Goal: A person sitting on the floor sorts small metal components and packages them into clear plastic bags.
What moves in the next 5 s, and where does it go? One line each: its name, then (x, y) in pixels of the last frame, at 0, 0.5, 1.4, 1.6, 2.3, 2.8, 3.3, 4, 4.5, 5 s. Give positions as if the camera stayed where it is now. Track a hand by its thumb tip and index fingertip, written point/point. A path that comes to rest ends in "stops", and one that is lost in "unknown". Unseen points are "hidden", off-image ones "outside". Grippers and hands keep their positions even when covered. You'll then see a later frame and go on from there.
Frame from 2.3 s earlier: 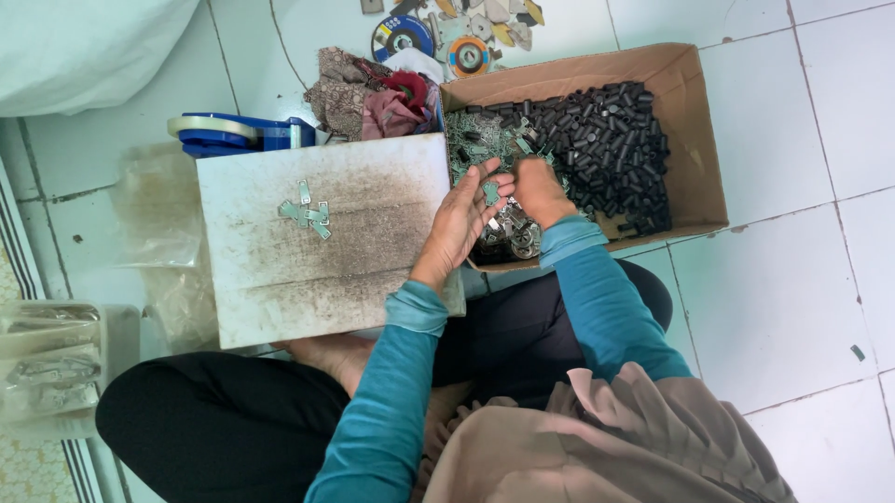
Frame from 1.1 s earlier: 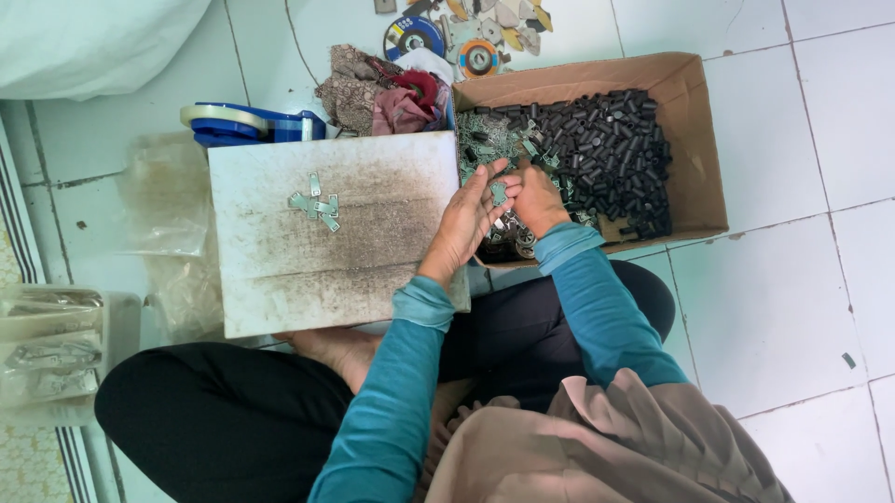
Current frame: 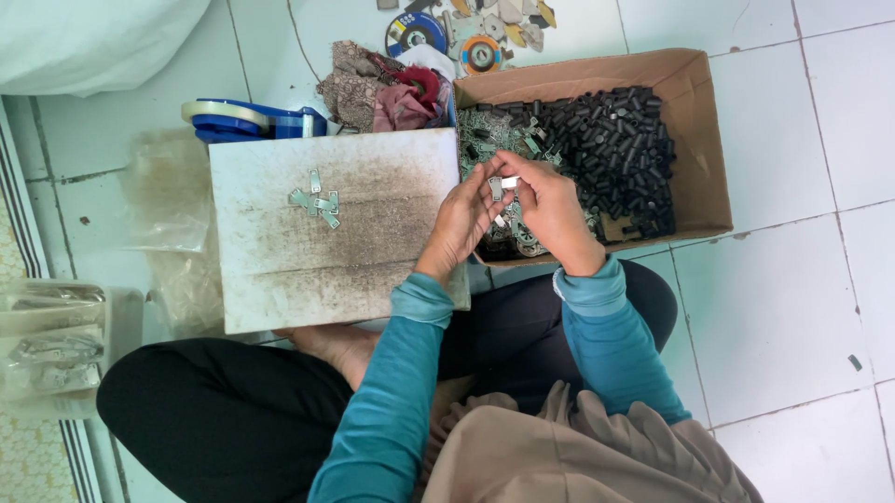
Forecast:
bunch of small flat metal plates: (499, 187) (442, 187) (375, 188) stops
left hand: (476, 162)/(499, 154) (438, 198)/(434, 163) (323, 184)/(328, 166) (331, 173)/(350, 151) (517, 176)/(512, 180) (508, 166)/(508, 170) (508, 174)/(512, 182) (508, 172)/(527, 185) (512, 176)/(530, 188) (512, 180)/(527, 189)
right hand: (522, 180)/(498, 153) (459, 188)/(436, 160) (405, 191)/(371, 148) (444, 158)/(415, 123) (541, 215)/(538, 202) (520, 219)/(526, 217) (519, 207)/(512, 201) (544, 173)/(534, 158) (541, 156)/(542, 136) (538, 166)/(531, 146)

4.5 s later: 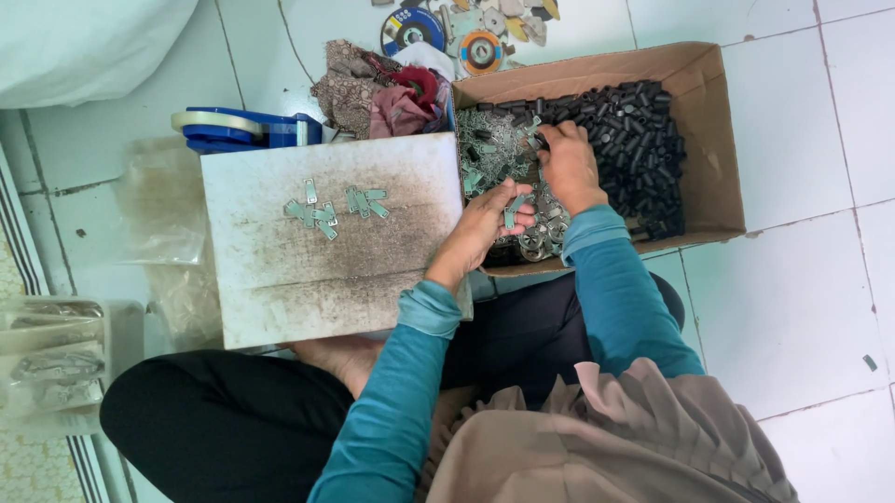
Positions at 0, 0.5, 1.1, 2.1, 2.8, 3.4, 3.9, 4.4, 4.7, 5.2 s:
bunch of small flat metal plates: (512, 211) (512, 209) (508, 205) (506, 204) (509, 199) (507, 193) stops
left hand: (510, 176)/(529, 188) (510, 181)/(525, 189) (507, 176)/(520, 182) (501, 172)/(521, 181) (495, 163)/(522, 168) (491, 162)/(516, 162) (486, 162)/(515, 160) (484, 162)/(504, 153) stops
right hand: (542, 151)/(543, 129) (539, 160)/(532, 139) (541, 173)/(540, 168) (541, 150)/(543, 137) (532, 171)/(533, 168) (534, 150)/(526, 147) (521, 160)/(524, 157) (537, 166)/(537, 161) (536, 171)/(546, 167) (530, 172)/(543, 169)

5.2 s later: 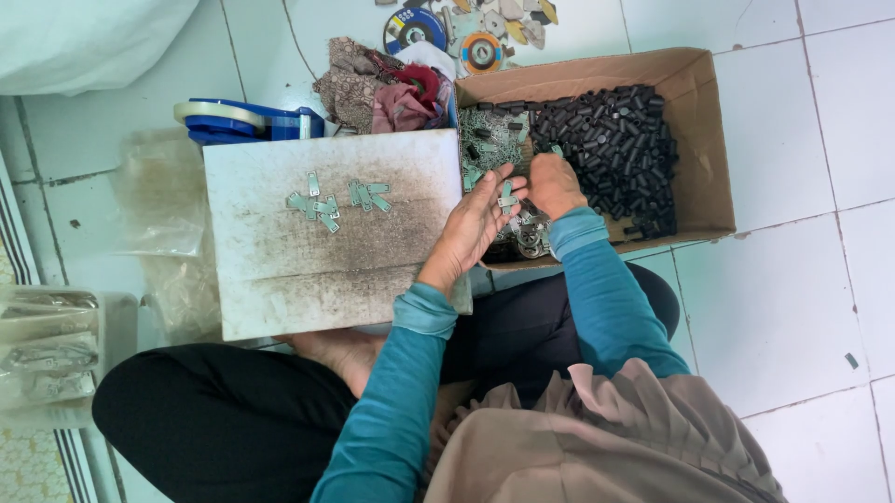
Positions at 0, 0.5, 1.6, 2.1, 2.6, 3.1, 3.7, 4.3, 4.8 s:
bunch of small flat metal plates: (506, 197) (507, 198) (507, 198) (507, 197) (509, 197) (507, 199) (495, 206) (366, 243) (368, 239)
left hand: (487, 171)/(508, 164) (487, 173)/(507, 164) (488, 171)/(508, 162) (488, 172)/(509, 162) (490, 172)/(511, 162) (488, 174)/(508, 165) (484, 184)/(502, 169) (344, 241)/(360, 214) (341, 246)/(357, 209)
right hand: (527, 181)/(540, 178) (538, 180)/(543, 181) (533, 177)/(539, 175) (536, 173)/(538, 174) (529, 178)/(533, 178) (544, 173)/(547, 175) (490, 210)/(487, 200) (383, 252)/(362, 239) (389, 245)/(377, 224)

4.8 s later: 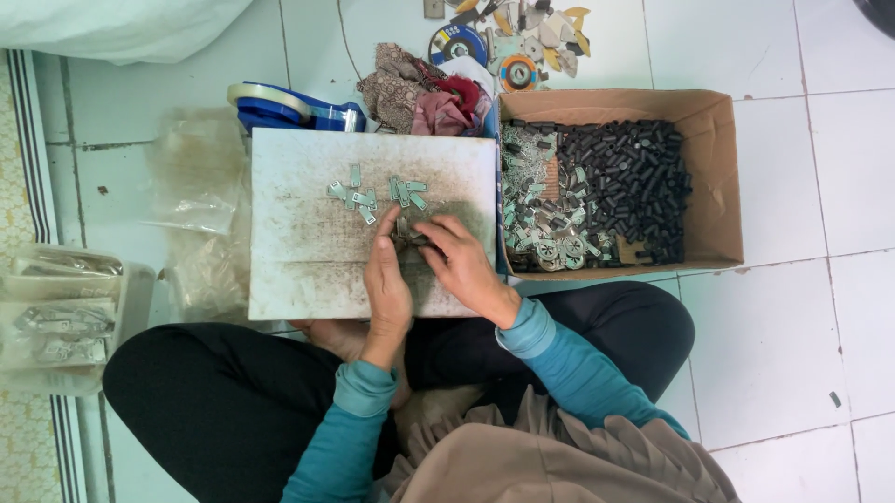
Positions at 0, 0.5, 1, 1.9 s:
left hand: (381, 237)/(397, 205) (384, 228)/(393, 199) (572, 223)/(585, 206) (532, 244)/(531, 225)
right hand: (422, 243)/(414, 222) (446, 233)/(428, 213) (615, 212)/(607, 206) (571, 217)/(569, 206)

